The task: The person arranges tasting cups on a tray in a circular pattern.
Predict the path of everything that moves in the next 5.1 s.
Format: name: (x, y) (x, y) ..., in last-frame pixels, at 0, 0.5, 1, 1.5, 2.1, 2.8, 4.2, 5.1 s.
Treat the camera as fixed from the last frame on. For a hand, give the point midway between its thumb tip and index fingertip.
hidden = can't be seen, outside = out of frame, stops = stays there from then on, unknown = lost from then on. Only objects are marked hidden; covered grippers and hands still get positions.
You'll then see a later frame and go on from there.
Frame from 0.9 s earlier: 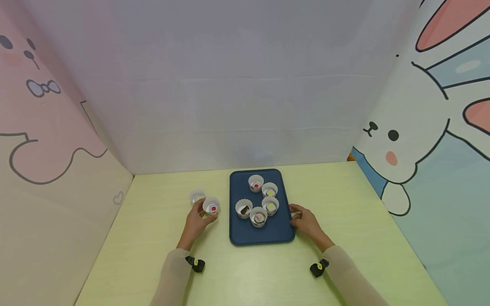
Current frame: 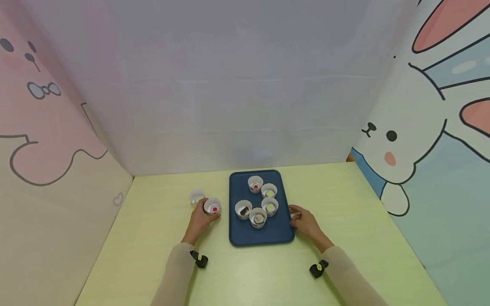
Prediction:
white paper cup with red piece: (212, 207) (213, 208) (213, 208) (212, 205) (214, 200) (223, 192) (235, 195) (237, 197)
left hand: (213, 207) (214, 208) (213, 209) (213, 205) (215, 200) (224, 192) (234, 194) (233, 196)

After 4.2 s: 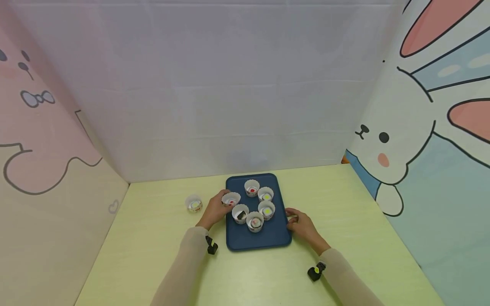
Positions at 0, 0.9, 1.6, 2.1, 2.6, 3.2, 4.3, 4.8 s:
left hand: (231, 198) (230, 200) (229, 201) (227, 196) (225, 192) (212, 184) (191, 195) (192, 198)

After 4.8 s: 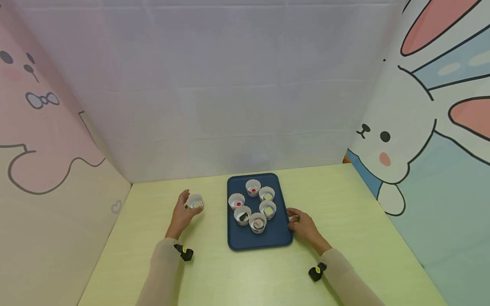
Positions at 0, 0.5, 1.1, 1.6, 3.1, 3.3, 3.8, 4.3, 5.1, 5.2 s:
white paper cup with pale piece: (194, 203) (195, 203) (195, 203) (196, 204) (204, 192) (208, 191) (217, 188) (227, 184) (235, 183) (236, 183)
left hand: (193, 198) (195, 199) (196, 200) (196, 201) (204, 190) (208, 189) (219, 185) (228, 183) (236, 182) (237, 182)

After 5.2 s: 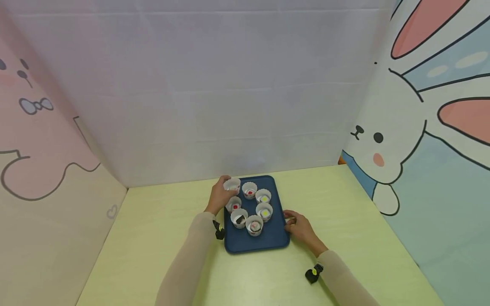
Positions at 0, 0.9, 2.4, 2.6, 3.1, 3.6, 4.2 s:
white paper cup with pale piece: (232, 185) (235, 185) (234, 184) (235, 185) (238, 191) stops

